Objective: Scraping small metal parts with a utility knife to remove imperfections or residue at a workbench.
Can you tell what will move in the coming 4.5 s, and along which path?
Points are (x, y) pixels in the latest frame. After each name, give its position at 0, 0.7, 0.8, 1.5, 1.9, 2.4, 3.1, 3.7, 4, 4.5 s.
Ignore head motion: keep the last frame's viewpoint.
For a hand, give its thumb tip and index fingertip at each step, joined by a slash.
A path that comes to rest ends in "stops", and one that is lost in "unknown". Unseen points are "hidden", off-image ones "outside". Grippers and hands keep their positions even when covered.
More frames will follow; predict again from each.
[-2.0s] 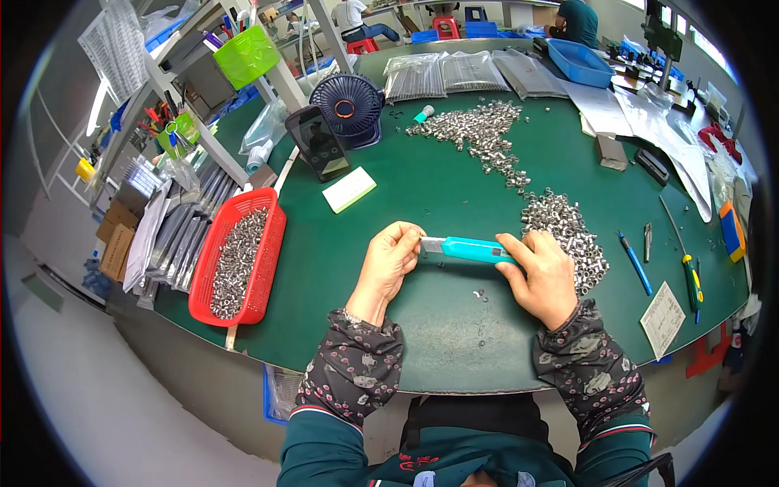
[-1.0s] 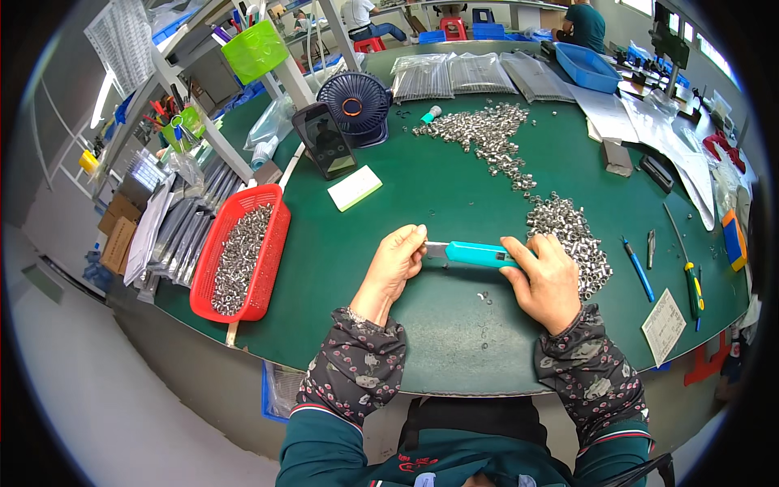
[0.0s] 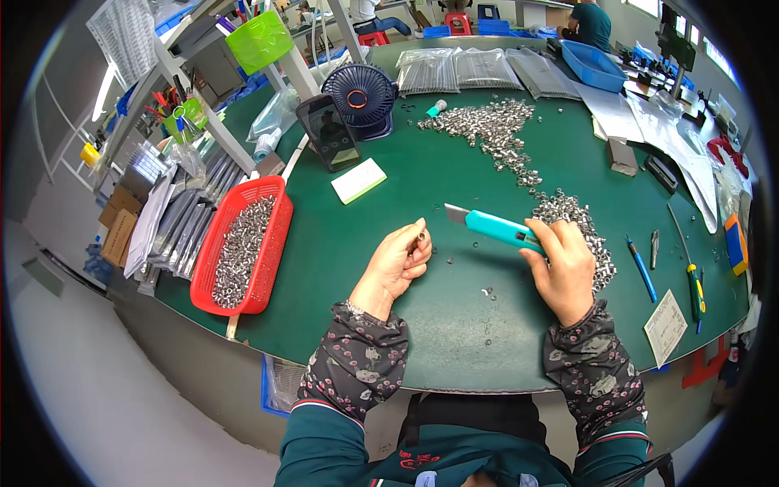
teal utility knife: (500, 229) (497, 232) (494, 236) (491, 239) (491, 241) (483, 248) (493, 235) (484, 249) (501, 221) (583, 158)
left hand: (420, 220)/(420, 245) (419, 220)/(429, 218) (420, 222)/(428, 217) (419, 223)/(426, 219) (414, 216)/(425, 214) (419, 220)/(429, 219) (414, 215)/(426, 216) (417, 218)/(431, 221) (407, 217)/(420, 225) (512, 242)/(509, 238)
right hand: (529, 255)/(535, 225) (527, 256)/(533, 229) (522, 261)/(528, 235) (519, 262)/(522, 241) (515, 264)/(520, 243) (510, 269)/(509, 252) (518, 260)/(524, 239) (509, 269)/(510, 252) (526, 252)/(531, 228) (592, 204)/(586, 190)

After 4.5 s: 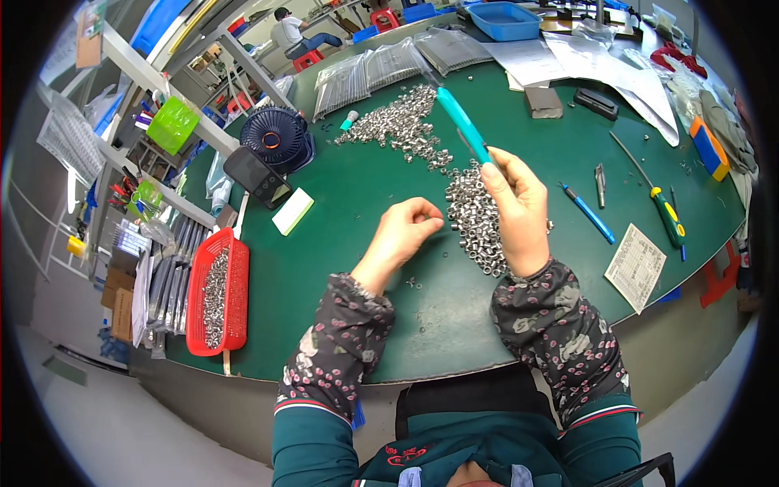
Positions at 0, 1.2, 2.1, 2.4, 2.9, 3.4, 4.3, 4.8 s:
teal utility knife: (464, 124) (402, 246) (404, 245) (403, 225) (404, 243) (405, 229) (474, 125) (460, 129)
left hand: (438, 226)/(436, 222) (341, 238)/(347, 229) (349, 242)/(356, 238) (340, 236)/(348, 233) (343, 238)/(349, 229) (351, 242)/(355, 236) (427, 210)/(424, 207) (444, 203)/(439, 198)
right hand: (485, 167)/(481, 154) (430, 259)/(430, 238) (434, 258)/(432, 235) (436, 245)/(434, 222) (432, 258)/(431, 237) (437, 253)/(434, 231) (492, 165)/(484, 158) (479, 167)/(475, 157)

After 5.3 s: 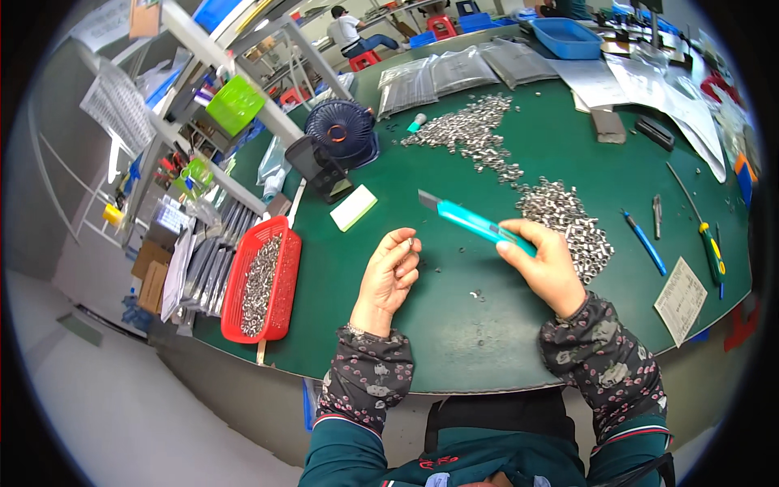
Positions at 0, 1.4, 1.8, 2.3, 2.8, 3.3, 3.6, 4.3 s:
teal utility knife: (473, 224) (478, 228) (471, 245) (465, 259) (466, 240) (467, 258) (462, 254) (469, 247)
right hand: (502, 249)/(503, 231) (507, 255)/(512, 231) (499, 265)/(503, 243) (492, 276)/(494, 257) (497, 267)/(500, 244) (492, 275)/(493, 263) (493, 273)/(497, 251) (496, 268)/(500, 246)

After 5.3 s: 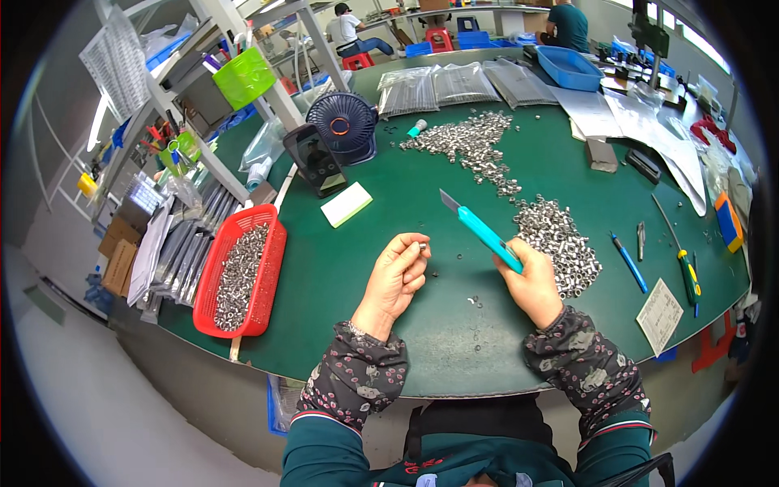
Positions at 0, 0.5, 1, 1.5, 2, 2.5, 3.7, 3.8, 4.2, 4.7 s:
teal utility knife: (486, 235) (474, 258) (471, 264) (484, 240) (471, 258) (470, 261) (469, 263) (468, 265) (484, 239) (505, 211)
small metal ring part: (424, 246) (410, 239) (417, 247) (412, 241) (409, 240) (415, 244) (411, 241) stops
left hand: (415, 245)/(423, 240) (401, 237)/(411, 237) (409, 240)/(416, 247) (402, 236)/(413, 241) (403, 239)/(406, 234) (412, 243)/(415, 238) (407, 240)/(408, 236) stops
right hand: (496, 262)/(504, 260) (491, 280)/(501, 272) (490, 284)/(499, 273) (501, 265)/(514, 251) (490, 281)/(502, 267) (486, 284)/(501, 273) (486, 284)/(499, 276) (485, 286)/(498, 279) (502, 265)/(517, 255) (514, 241)/(523, 237)

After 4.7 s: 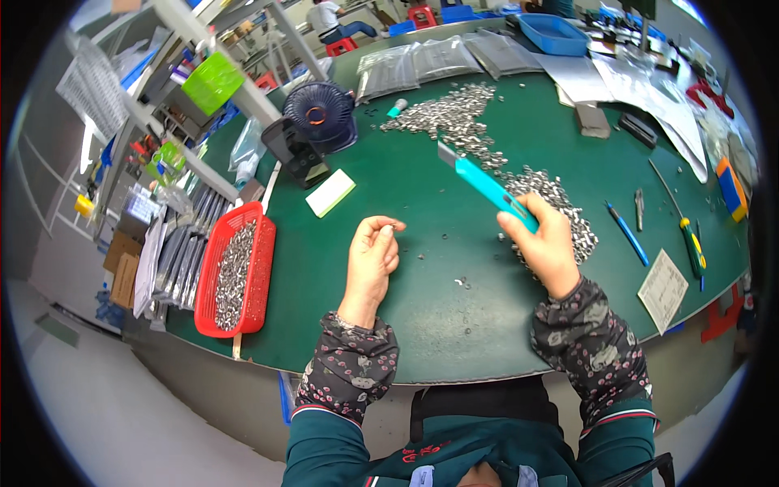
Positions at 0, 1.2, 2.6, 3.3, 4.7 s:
teal utility knife: (489, 189) (470, 211) (461, 228) (456, 243) (455, 246)
right hand: (501, 220)/(512, 215) (489, 236)/(497, 220) (488, 250)/(494, 226) (480, 263)/(484, 241) (481, 262)/(484, 240)

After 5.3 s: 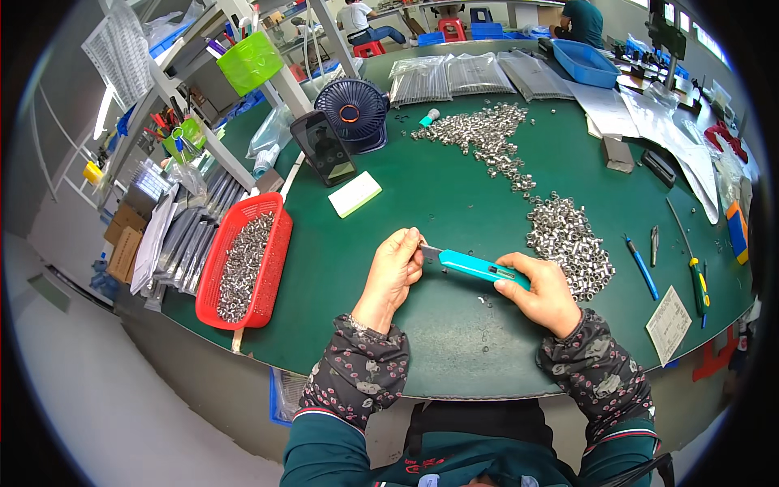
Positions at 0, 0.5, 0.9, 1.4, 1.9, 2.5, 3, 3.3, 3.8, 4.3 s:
teal utility knife: (476, 267) (495, 236) (517, 202) (476, 258) (473, 265) (477, 257) (512, 243) (578, 168) (580, 164) (509, 216)
left hand: (410, 228)/(420, 246) (413, 233)/(418, 255) (410, 228)/(419, 250) (402, 231)/(410, 231) (410, 238)/(414, 232) (409, 237)/(418, 235) (400, 228)/(410, 237) (480, 214)/(489, 215) (509, 221)/(504, 212) (424, 242)/(427, 236)
right hand: (499, 286)/(501, 267) (518, 264)/(526, 242) (536, 234)/(537, 223) (501, 280)/(503, 260) (497, 283)/(496, 271) (504, 276)/(511, 255) (521, 260)/(529, 240) (579, 204)/(587, 192) (582, 199)/(586, 191) (528, 241)/(534, 222)

